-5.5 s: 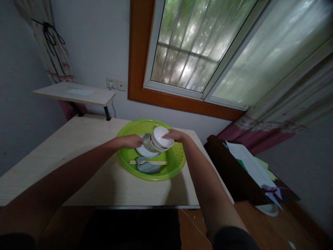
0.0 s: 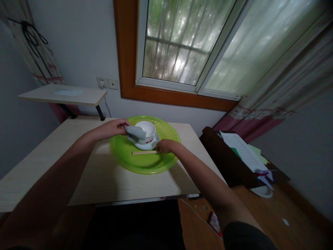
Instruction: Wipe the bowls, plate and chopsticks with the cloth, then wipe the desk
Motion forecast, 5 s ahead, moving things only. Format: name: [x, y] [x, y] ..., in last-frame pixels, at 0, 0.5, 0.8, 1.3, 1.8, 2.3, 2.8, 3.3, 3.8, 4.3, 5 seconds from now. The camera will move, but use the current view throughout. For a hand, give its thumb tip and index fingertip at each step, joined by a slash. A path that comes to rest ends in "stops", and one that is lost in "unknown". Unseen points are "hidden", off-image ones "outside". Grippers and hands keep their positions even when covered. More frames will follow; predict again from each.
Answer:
stack of white patterned bowls: [146, 131] [146, 131] [146, 131] [146, 131] [146, 131] [146, 131] [146, 131] [146, 131] [146, 131] [146, 132] [163, 129]
white plate: [146, 143] [146, 143] [146, 143] [146, 143] [146, 143] [146, 143] [146, 143] [146, 143] [146, 143] [147, 143] [164, 139]
wooden chopsticks: [147, 152] [145, 155] [145, 155] [145, 156] [145, 156] [145, 155] [145, 154] [145, 153] [145, 154] [149, 153] [166, 147]
light blue cloth: [135, 132] [95, 134] [97, 148] stops
green plastic basket: [146, 145] [146, 145] [146, 145] [146, 145] [146, 145] [146, 145] [146, 145] [146, 145] [146, 145] [148, 145] [169, 138]
left hand: [128, 132]/[130, 129] [96, 131]/[95, 128] [106, 147]/[107, 144] [106, 133]/[106, 132] unknown
right hand: [160, 153]/[158, 151] [157, 155]/[154, 153] [156, 154]/[156, 153] [158, 156]/[156, 153] [156, 156]/[156, 152] [157, 154]/[156, 152] [156, 154]/[158, 150] [158, 153]/[157, 151] [160, 145]/[160, 144] [167, 138]/[168, 140] [181, 134]/[181, 137]

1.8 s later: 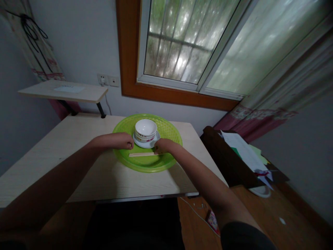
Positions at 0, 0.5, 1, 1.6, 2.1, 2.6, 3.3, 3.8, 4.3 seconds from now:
stack of white patterned bowls: [146, 130] [146, 130] [146, 130] [146, 130] [146, 130] [147, 130] [165, 127] [172, 125] [173, 125]
white plate: [146, 142] [146, 142] [146, 142] [146, 142] [146, 142] [148, 141] [165, 137] [172, 135] [173, 134]
wooden chopsticks: [146, 154] [146, 153] [146, 152] [146, 151] [146, 152] [149, 152] [167, 146] [177, 143] [178, 142]
green plastic basket: [147, 144] [147, 144] [147, 144] [147, 144] [147, 144] [149, 143] [170, 137] [178, 133] [181, 133]
right hand: [156, 155]/[157, 151] [158, 153]/[156, 151] [157, 153]/[159, 149] [159, 151]/[158, 149] [160, 144]/[161, 143] [168, 137]/[169, 139] [182, 133]/[183, 136] [193, 133]/[192, 137] [194, 132]/[193, 137]

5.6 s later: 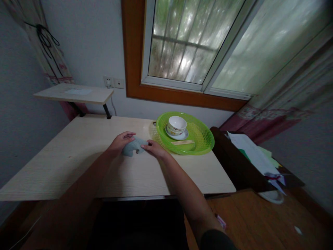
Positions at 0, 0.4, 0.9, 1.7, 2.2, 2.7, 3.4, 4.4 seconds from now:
light blue cloth: [134, 145] [135, 144] [133, 146] [134, 137] [137, 147] [154, 140] [144, 138] [143, 140]
left hand: [135, 138]/[135, 134] [133, 135]/[131, 131] [124, 140]/[125, 137] [129, 133]/[128, 133] [113, 141]/[117, 137] [113, 142]/[115, 137] [112, 141]/[115, 136] [111, 141]/[114, 136]
right hand: [141, 147]/[144, 147] [145, 137]/[147, 136] unknown

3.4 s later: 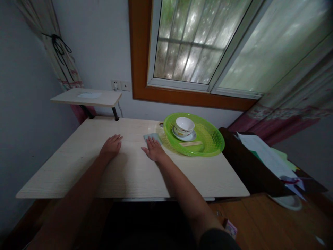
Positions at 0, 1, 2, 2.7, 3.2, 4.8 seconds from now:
light blue cloth: [152, 140] [151, 142] [141, 130] [142, 140] [133, 127] hidden
left hand: [121, 143]/[123, 137] [119, 142]/[122, 138] [147, 139]/[147, 134] [144, 148]/[147, 144] [138, 133]/[138, 130] unknown
right hand: [141, 149]/[145, 140] [139, 152]/[142, 143] [166, 148]/[160, 148] [168, 146]/[161, 146] [169, 144]/[162, 146] [169, 146]/[163, 151]

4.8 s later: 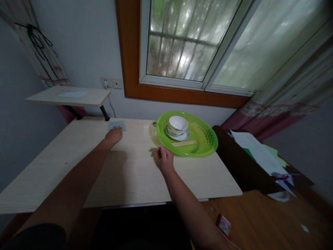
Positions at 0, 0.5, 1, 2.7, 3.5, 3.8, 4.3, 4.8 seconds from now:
light blue cloth: hidden [151, 135] [142, 151] hidden [143, 152] [145, 150] [99, 149] [128, 161]
right hand: [162, 147]/[155, 152] [167, 146]/[159, 151] [150, 154]/[145, 150] unknown

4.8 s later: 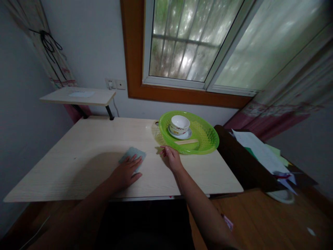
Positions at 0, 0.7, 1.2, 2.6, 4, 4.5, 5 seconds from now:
light blue cloth: [133, 157] [93, 138] [132, 128] hidden hidden [146, 145] [162, 155]
left hand: [140, 175]/[143, 161] [104, 141]/[102, 136] [146, 134]/[145, 129] [113, 140]/[113, 135] stops

